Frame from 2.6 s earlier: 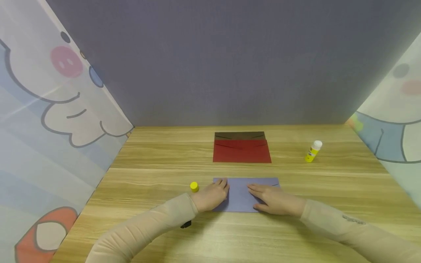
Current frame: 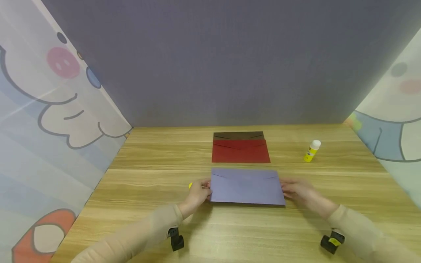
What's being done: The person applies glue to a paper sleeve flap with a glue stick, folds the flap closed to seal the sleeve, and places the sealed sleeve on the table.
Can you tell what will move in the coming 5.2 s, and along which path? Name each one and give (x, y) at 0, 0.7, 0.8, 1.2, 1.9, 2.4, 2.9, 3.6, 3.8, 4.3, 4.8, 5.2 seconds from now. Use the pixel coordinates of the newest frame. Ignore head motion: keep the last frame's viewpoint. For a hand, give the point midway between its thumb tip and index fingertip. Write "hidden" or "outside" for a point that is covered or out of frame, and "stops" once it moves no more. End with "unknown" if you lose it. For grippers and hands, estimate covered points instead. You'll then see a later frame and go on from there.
lavender paper envelope: (246, 187) (242, 160) stops
left hand: (210, 189) (210, 161) (209, 160) (211, 159) (211, 162) (211, 164) (212, 163) (215, 161) (219, 168) (222, 182) (222, 187) (223, 189)
right hand: (284, 188) (277, 160) (276, 157) (274, 155) (269, 159) (272, 160) (272, 159) (290, 152) (306, 147) (327, 144) (320, 147) (316, 149)

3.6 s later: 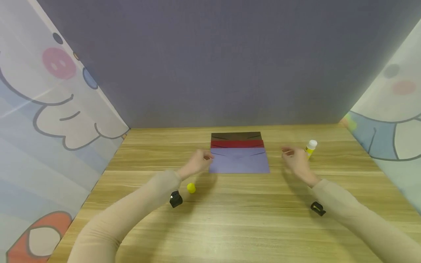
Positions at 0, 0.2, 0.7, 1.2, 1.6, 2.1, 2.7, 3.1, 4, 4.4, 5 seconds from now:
yellow and white glue stick: (310, 150) (310, 150) (310, 150) (309, 151) (309, 150) (299, 148) (270, 155) (263, 161) (256, 166) stops
left hand: (212, 162) (216, 169) (219, 182) (219, 187) (221, 189) (223, 186) (238, 174) (244, 174) (246, 179) stops
right hand: (287, 152) (302, 147) (324, 143) (317, 146) (313, 149) (302, 147) (274, 156) (263, 161) (257, 166) stops

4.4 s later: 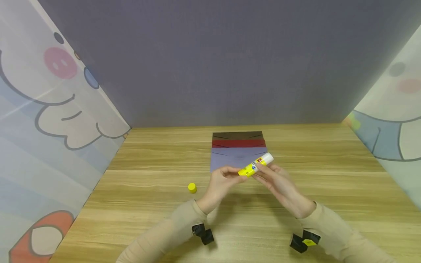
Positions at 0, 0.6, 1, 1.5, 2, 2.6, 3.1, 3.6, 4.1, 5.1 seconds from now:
left hand: (245, 177) (244, 178) (247, 181) (246, 182) (244, 179) (245, 180) (247, 183) (246, 186) (245, 182) (245, 181)

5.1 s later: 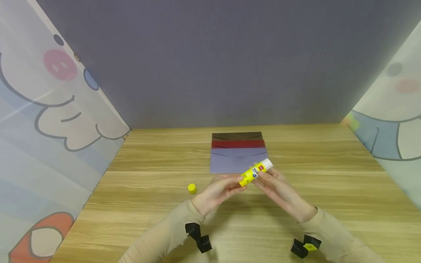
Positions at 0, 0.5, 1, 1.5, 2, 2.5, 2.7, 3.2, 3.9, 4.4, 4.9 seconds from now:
yellow and white glue stick: (256, 172) (257, 171) (264, 173) (269, 178) (271, 180) (271, 179) (271, 179) (270, 178) (264, 178) (259, 178) (255, 179)
yellow glue stick cap: (192, 188) (192, 188) (192, 188) (192, 188) (192, 188) (193, 188) (193, 188) (198, 179) (222, 174) (232, 177) (237, 180)
left hand: (244, 181) (237, 181) (211, 176) (196, 187) (193, 192) (192, 193) (192, 192) (198, 183) (220, 177) (230, 181) (235, 184)
right hand: (258, 170) (260, 168) (265, 170) (269, 180) (269, 182) (269, 182) (269, 183) (268, 183) (261, 181) (257, 181) (253, 180)

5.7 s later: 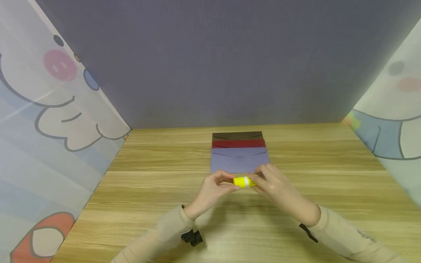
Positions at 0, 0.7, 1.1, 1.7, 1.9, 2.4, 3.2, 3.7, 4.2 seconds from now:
yellow and white glue stick: (253, 182) (251, 185) (252, 182) (276, 156) (284, 148) (303, 142) (311, 149) (312, 150) hidden
yellow glue stick cap: (239, 182) (241, 184) (241, 181) (272, 151) (285, 139) (308, 133) (316, 141) (317, 142) hidden
left hand: (237, 187) (239, 189) (239, 186) (226, 182) (221, 180) (210, 177) (200, 178) (199, 179) unknown
right hand: (250, 183) (248, 185) (249, 184) (276, 158) (286, 147) (306, 139) (316, 146) (317, 148) unknown

